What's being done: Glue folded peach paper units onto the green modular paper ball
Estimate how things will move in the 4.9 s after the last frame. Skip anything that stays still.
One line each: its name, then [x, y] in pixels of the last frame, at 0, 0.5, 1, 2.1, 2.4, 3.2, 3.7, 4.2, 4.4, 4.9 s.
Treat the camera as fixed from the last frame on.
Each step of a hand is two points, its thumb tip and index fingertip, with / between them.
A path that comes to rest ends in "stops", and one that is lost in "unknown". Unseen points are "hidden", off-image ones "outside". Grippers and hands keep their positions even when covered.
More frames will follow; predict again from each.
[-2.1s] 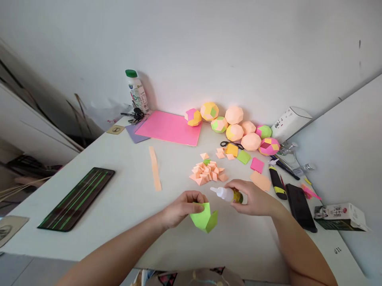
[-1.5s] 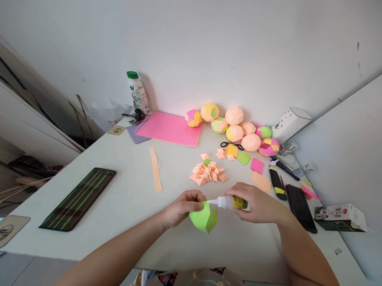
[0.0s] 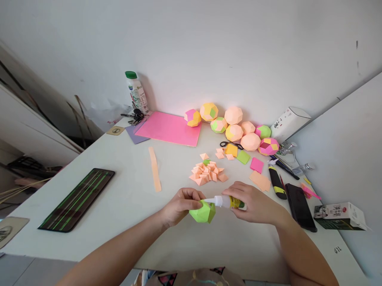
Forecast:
right hand: [235, 207]/[222, 199] [236, 205]/[222, 199] [236, 202]/[221, 197] [237, 199]/[221, 195] [235, 201]/[220, 196] [233, 208]/[218, 200] [236, 203]/[221, 196] [231, 202]/[217, 194] [233, 204]/[220, 196] [231, 208]/[217, 201]

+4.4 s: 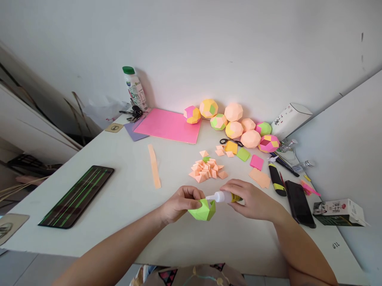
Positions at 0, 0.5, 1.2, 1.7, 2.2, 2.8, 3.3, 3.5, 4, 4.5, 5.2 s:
small glue bottle: [227, 196] [224, 202] [226, 193] [234, 177] [237, 165] stops
folded peach paper unit: [223, 174] [223, 174] [223, 174] [223, 174] [223, 174] [222, 173] [212, 191] [211, 192] [211, 191] [210, 192] [213, 195]
right hand: [233, 200]/[219, 193] [231, 205]/[217, 198] [232, 198]/[218, 189] [231, 183]/[229, 172] [231, 169]/[237, 161] [224, 176]/[224, 179] [216, 190]/[219, 194] [215, 194]/[218, 196] [213, 195]/[214, 198] [212, 192]/[214, 198] [214, 190]/[215, 195]

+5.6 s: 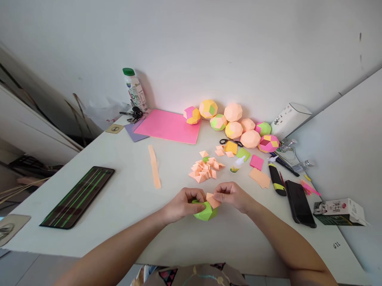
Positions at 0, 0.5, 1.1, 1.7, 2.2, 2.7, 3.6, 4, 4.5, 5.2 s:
green modular paper ball: [205, 212] [205, 213] [204, 214] [206, 200] [203, 187] [202, 183] [194, 176] [190, 172] stops
small glue bottle: [237, 165] [237, 165] [237, 165] [237, 165] [237, 165] [237, 165] [237, 165] [239, 164] [219, 186] [217, 188]
folded peach paper unit: [213, 200] [211, 204] [210, 205] [218, 197] [213, 197] [209, 195] [198, 187] [194, 180] stops
left hand: [205, 208]/[200, 209] [203, 208]/[197, 207] [204, 210]/[200, 210] [204, 192]/[206, 181] [204, 192]/[206, 181] [208, 197]/[211, 189] [197, 182]/[197, 186] [193, 176]/[193, 180] stops
right hand: [213, 195]/[216, 200] [211, 199]/[214, 202] [208, 205]/[210, 209] [216, 192]/[220, 200] [213, 190]/[216, 197] [214, 190]/[213, 196] [223, 177]/[224, 183] [233, 167]/[239, 159] [219, 191]/[213, 182] [221, 191]/[212, 182]

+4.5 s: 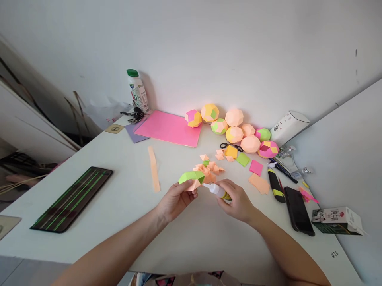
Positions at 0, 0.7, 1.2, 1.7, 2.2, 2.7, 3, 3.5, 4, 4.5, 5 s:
small glue bottle: [219, 191] [218, 193] [217, 193] [216, 194] [217, 195] [218, 194] [222, 192] [238, 172] [237, 175] stops
folded peach paper unit: hidden hidden hidden hidden hidden hidden hidden [213, 179] [213, 179] [214, 177] [207, 196]
left hand: [193, 180]/[195, 183] [196, 181]/[196, 184] [197, 182]/[197, 184] [196, 182]/[197, 184] [197, 183]/[197, 184] [197, 184]/[197, 185] [197, 183]/[197, 185] [193, 182]/[193, 187] [188, 177]/[185, 183] [192, 179]/[191, 183] [198, 185]/[202, 186]
right hand: [219, 196]/[214, 187] [221, 197]/[213, 186] [223, 196]/[213, 186] [223, 197]/[212, 186] [223, 197]/[212, 186] [224, 196]/[213, 186] [225, 194]/[217, 184] [229, 172]/[236, 169] [245, 178]/[244, 164] [218, 178]/[214, 176] [211, 196]/[209, 196]

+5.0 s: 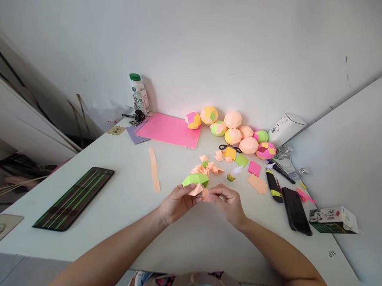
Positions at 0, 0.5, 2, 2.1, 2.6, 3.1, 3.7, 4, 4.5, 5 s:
folded peach paper unit: [196, 190] [197, 191] [199, 195] [199, 195] [200, 197] [201, 199] [199, 194] stops
folded peach paper unit: [207, 195] [207, 199] stops
left hand: [197, 184]/[201, 186] [197, 185]/[200, 191] [201, 188]/[202, 196] [201, 188]/[203, 195] [202, 191]/[206, 196] [203, 192]/[205, 197] [203, 193]/[202, 198] [203, 192]/[204, 196] [204, 194]/[204, 197] [205, 194]/[207, 202]
right hand: [210, 195]/[208, 195] [207, 197]/[209, 201] [206, 202]/[216, 204] [206, 202]/[216, 204] [205, 202]/[215, 205] [205, 201]/[214, 205] [209, 197]/[214, 204] [206, 198]/[214, 205] [207, 195]/[213, 204] [207, 195]/[210, 202]

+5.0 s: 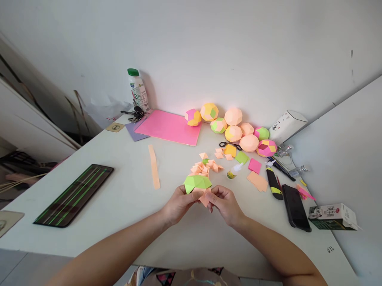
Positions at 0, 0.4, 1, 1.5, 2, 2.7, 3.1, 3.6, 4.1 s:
small glue bottle: [234, 171] [234, 171] [234, 171] [234, 171] [234, 171] [225, 187] [218, 199] stops
folded peach paper unit: [198, 191] [198, 192] [199, 193] [198, 192] [190, 182] [192, 184] stops
folded peach paper unit: [205, 199] [205, 199] [205, 201] [206, 199] [196, 192] [196, 193] stops
left hand: [205, 192]/[207, 199] [206, 192]/[209, 203] [205, 193]/[208, 204] [210, 197]/[211, 202] [198, 190]/[200, 188] [199, 191]/[201, 191] stops
right hand: [207, 192]/[210, 200] [207, 193]/[210, 199] [207, 193]/[208, 199] [208, 192]/[209, 198] [230, 192]/[238, 199] [220, 192]/[219, 183] [216, 206]/[213, 196] [215, 211]/[213, 200] [215, 206]/[213, 196]

